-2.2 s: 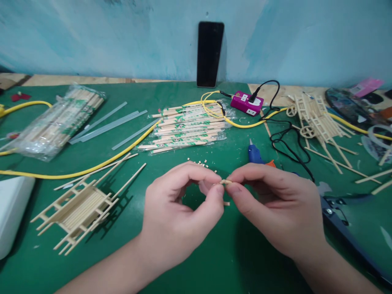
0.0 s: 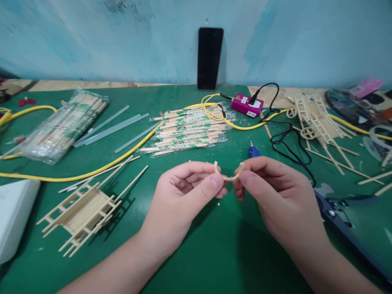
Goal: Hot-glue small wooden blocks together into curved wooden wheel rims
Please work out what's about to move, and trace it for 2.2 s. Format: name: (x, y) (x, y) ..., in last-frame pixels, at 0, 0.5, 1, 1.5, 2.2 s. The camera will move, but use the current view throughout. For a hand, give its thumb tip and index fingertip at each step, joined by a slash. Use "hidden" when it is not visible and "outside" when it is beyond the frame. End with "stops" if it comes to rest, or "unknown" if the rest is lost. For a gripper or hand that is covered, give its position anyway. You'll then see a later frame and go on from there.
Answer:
curved wooden wheel rim piece: (227, 178) (243, 162) (234, 172) (230, 178) (232, 178)
left hand: (228, 175)/(223, 175) (201, 159)/(199, 172) (208, 172)/(213, 163) (213, 159)/(224, 174) (222, 168)/(229, 169)
right hand: (236, 171)/(238, 178) (252, 157)/(251, 166) (240, 162)/(242, 172) (238, 167)/(238, 176) (234, 166)/(235, 180)

